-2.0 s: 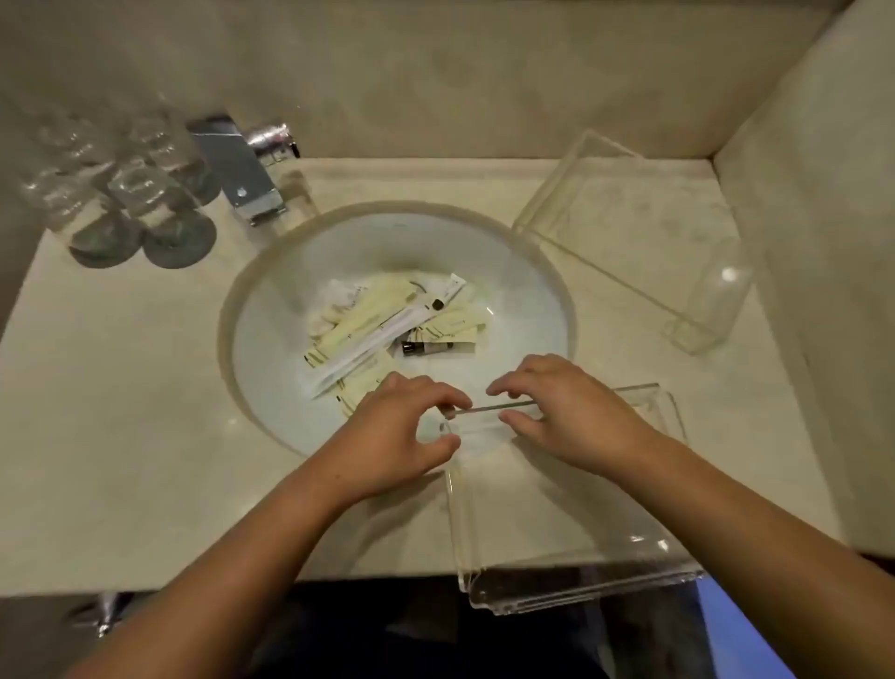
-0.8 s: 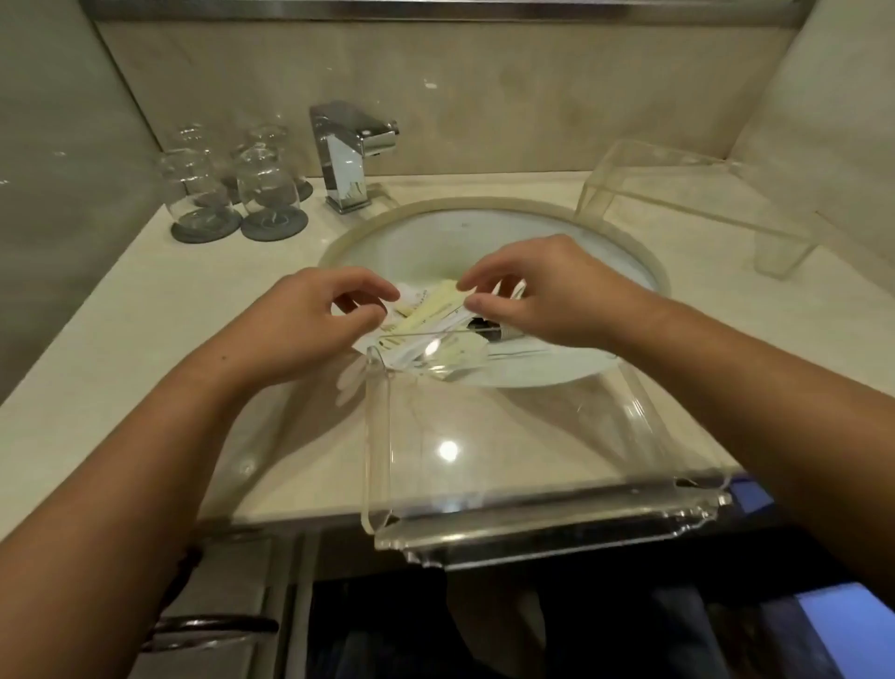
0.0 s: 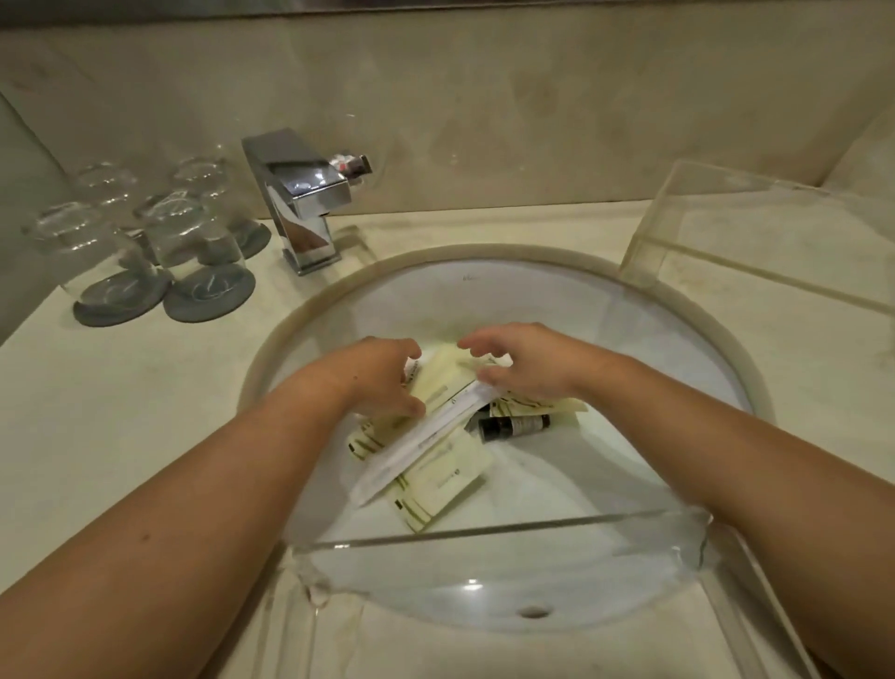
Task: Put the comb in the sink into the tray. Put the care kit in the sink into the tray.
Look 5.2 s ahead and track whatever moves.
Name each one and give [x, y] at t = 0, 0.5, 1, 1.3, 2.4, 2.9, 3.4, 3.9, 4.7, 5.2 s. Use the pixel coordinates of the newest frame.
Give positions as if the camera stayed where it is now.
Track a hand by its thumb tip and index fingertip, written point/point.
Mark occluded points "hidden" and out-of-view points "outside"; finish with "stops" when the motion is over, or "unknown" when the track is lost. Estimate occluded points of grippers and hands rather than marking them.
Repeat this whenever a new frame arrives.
long yellow comb packet: [427, 392] [427, 392] [427, 392] [430, 393] [492, 492] [499, 631] [464, 623] [460, 590] [472, 596] [472, 596]
left hand: [427, 407]/[423, 352] [423, 409]/[427, 347] [422, 404]/[428, 353] [432, 404]/[439, 355] [462, 538]/[525, 406] outside/[385, 526] outside/[410, 515] [360, 673]/[410, 515] [374, 494]/[401, 416] [408, 405]/[422, 362]
right hand: [477, 373]/[459, 345] [481, 379]/[464, 338] [480, 379]/[466, 331] [480, 382]/[463, 319] [524, 573]/[533, 517] outside/[551, 659] outside/[476, 654] [509, 675]/[470, 615] [564, 483]/[534, 445] [489, 382]/[468, 371]

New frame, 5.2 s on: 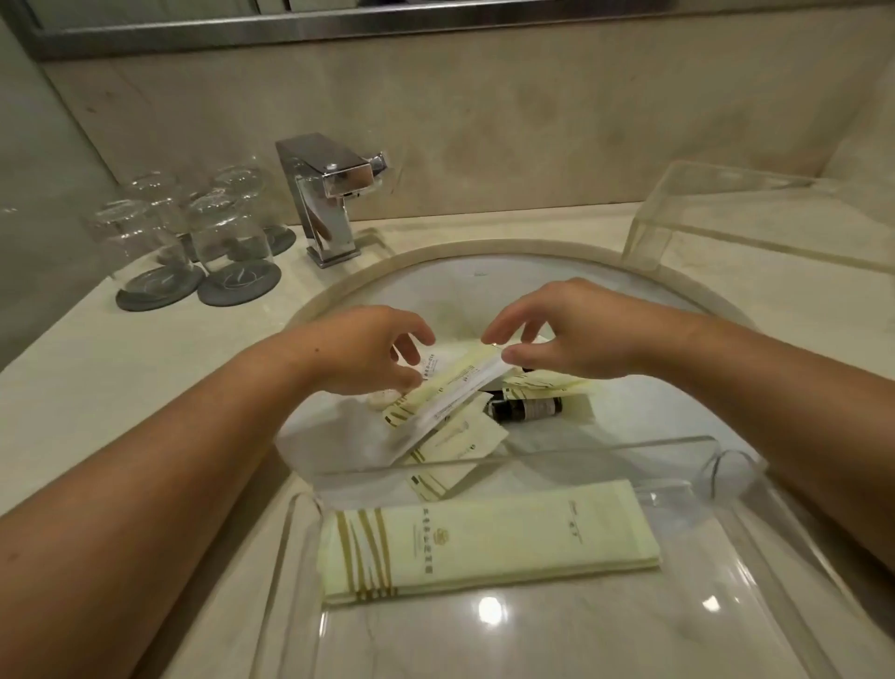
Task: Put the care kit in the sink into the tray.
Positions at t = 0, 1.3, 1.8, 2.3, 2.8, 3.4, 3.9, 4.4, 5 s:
long yellow comb packet: [441, 381] [459, 394] [431, 320] [440, 309] [441, 318] [439, 316] [444, 269] [500, 357] [538, 550]
long yellow comb packet: hidden hidden [538, 365] [538, 365] [542, 380] [514, 345] [505, 306] [572, 399] [561, 642]
left hand: [424, 379]/[437, 342] [451, 422]/[466, 359] [427, 327]/[435, 279] [431, 312]/[434, 265] [431, 322]/[437, 274] [429, 319]/[435, 272] [424, 283]/[424, 249] [426, 385]/[428, 364] [470, 630]/[481, 576]
right hand: [501, 351]/[481, 343] [496, 398]/[469, 358] [509, 344]/[516, 310] [512, 349]/[491, 351] [508, 382]/[512, 380] [518, 345]/[527, 348] [525, 290]/[528, 289] [614, 343]/[571, 327] [588, 553]/[542, 521]

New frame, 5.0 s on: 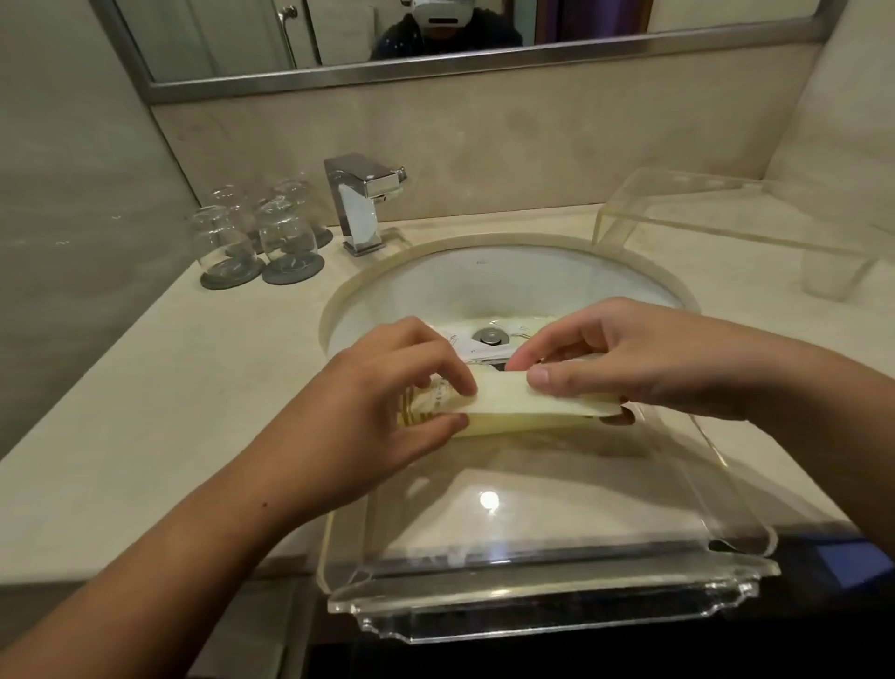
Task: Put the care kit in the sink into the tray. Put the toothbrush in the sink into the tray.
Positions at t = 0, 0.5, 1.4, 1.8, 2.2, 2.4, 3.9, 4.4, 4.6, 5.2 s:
long yellow comb packet: [506, 393] [483, 397] [477, 396] stops
long yellow comb packet: [510, 409] [487, 420] [478, 423] [479, 426] [479, 426] [479, 426] hidden hidden hidden hidden
long white toothbrush packet: [482, 356] [482, 356] [482, 356] [482, 356] [482, 356] [482, 356] [467, 337] [455, 311] [450, 300] [462, 306]
long white toothbrush packet: [468, 344] [468, 344] [468, 344] [468, 344] [468, 344] [468, 344] [486, 318] [480, 286] [475, 279] [464, 281]
left hand: [465, 426]/[472, 398] [433, 447]/[447, 384] [430, 436]/[437, 391] [415, 354]/[422, 336] [424, 327]/[430, 317] [437, 341]/[441, 324] [432, 341]/[451, 332] [437, 318]/[436, 283] [430, 303]/[420, 262] [423, 298]/[428, 252]
right hand: [529, 377]/[509, 379] [511, 363]/[502, 366] [508, 430]/[490, 407] [517, 349]/[504, 332] [516, 293]/[508, 289] [495, 304]/[487, 299] [492, 320]/[493, 325] [484, 275]/[485, 285] [478, 267]/[483, 277] [500, 294]/[479, 284]

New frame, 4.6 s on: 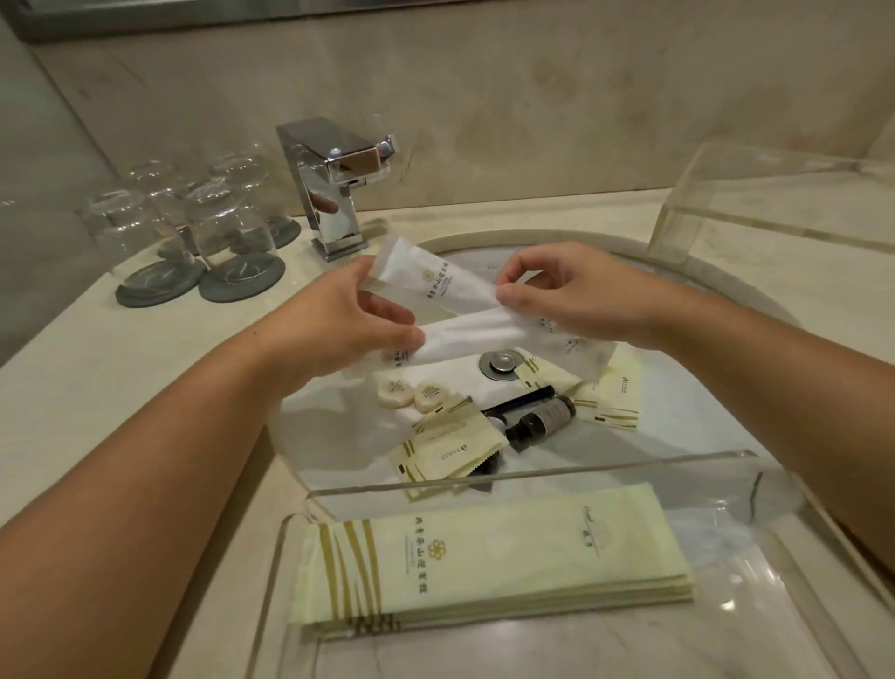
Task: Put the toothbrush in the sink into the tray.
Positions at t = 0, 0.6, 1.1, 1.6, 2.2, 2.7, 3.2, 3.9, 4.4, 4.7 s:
long white toothbrush packet: [454, 337] [481, 391] outside outside outside outside outside outside outside outside
long white toothbrush packet: [489, 301] [481, 336] [533, 586] outside outside [531, 633] [531, 641] [532, 620] [528, 629] [525, 607]
left hand: [426, 338]/[413, 276] [411, 377]/[421, 292] outside/[425, 604] outside/[435, 662] outside outside outside outside outside outside/[452, 668]
right hand: [496, 288]/[501, 301] [545, 365]/[507, 346] [661, 656]/[596, 601] outside outside outside/[615, 650] outside outside/[610, 678] outside/[605, 676] [637, 676]/[599, 648]

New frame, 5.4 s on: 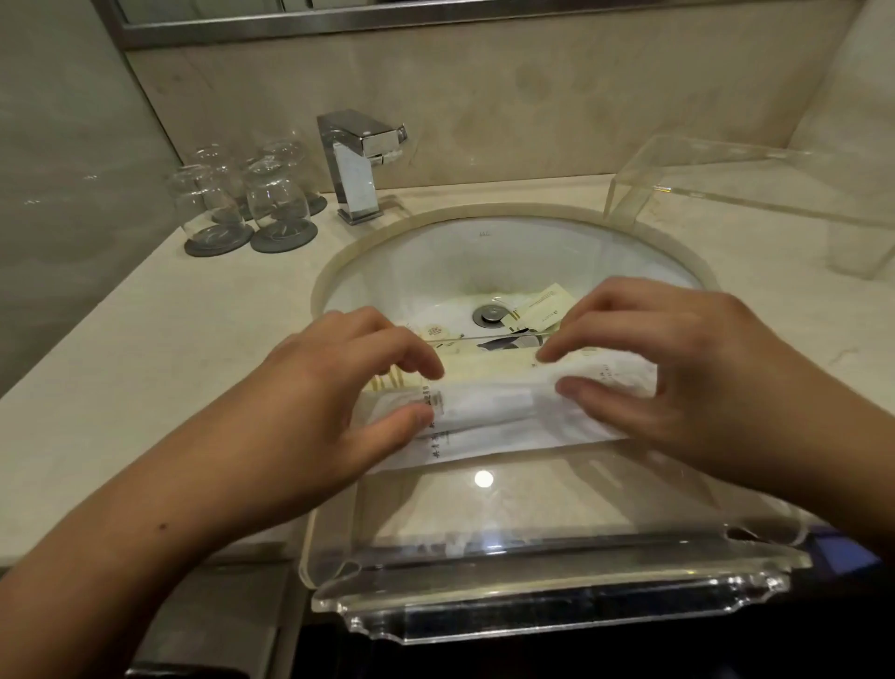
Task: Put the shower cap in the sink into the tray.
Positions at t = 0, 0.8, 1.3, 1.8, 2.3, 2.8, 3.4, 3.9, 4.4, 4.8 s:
small yellow care kit sachet: hidden [452, 353] [452, 356] [440, 344] [428, 308] [433, 282] [442, 271] [461, 322] [453, 433] [443, 495]
small yellow care kit sachet: hidden hidden hidden [463, 363] [495, 290] [450, 261] [453, 256] [464, 315] [456, 423] [447, 485]
left hand: [439, 416]/[447, 380] [454, 328]/[463, 311] [457, 383]/[457, 329] [448, 356]/[449, 331] [427, 299]/[428, 282] [414, 257]/[438, 267] [434, 259]/[442, 241] [439, 303]/[457, 278] [426, 397]/[435, 370] [406, 470]/[411, 440]
right hand: [567, 393]/[542, 366] [510, 288]/[500, 282] [482, 364]/[472, 332] [475, 358]/[486, 334] [511, 282]/[509, 270] [490, 269]/[461, 270] [483, 236]/[464, 210] [491, 296]/[465, 278] [486, 389]/[460, 368] [466, 459]/[439, 430]

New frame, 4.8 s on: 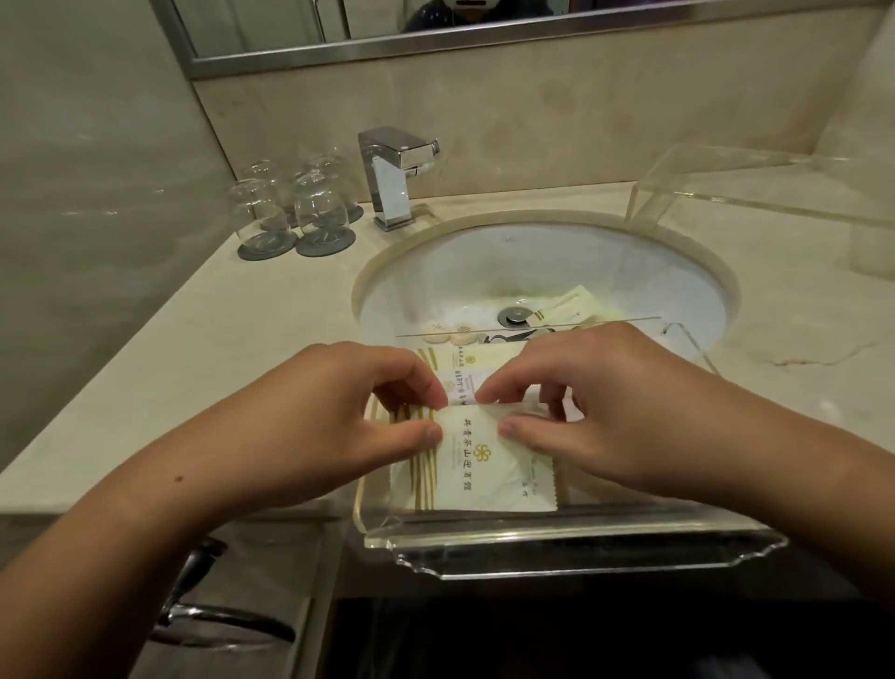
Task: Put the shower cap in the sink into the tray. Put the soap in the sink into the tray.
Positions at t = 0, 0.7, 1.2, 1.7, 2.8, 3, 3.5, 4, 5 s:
small yellow shower cap sachet: [564, 308] [564, 308] [564, 308] [564, 308] [564, 308] [574, 303] [565, 296] [561, 289] [532, 250]
small yellow shower cap sachet: hidden hidden hidden hidden [590, 322] [591, 322] [590, 319] [592, 315] [572, 270]
left hand: [444, 436]/[447, 413] [445, 491]/[453, 436] [443, 459]/[454, 415] [472, 302]/[485, 291] [564, 316]/[569, 294] [574, 328]/[576, 295] [564, 319]/[564, 287] [546, 295]/[553, 275] [528, 253]/[526, 245]
right hand: [496, 427]/[472, 403] [502, 502]/[480, 472] [522, 457]/[504, 443] [553, 284]/[536, 270] [587, 350]/[583, 289] [595, 356]/[586, 287] [597, 356]/[585, 267] [607, 347]/[586, 264] [585, 244]/[577, 253]

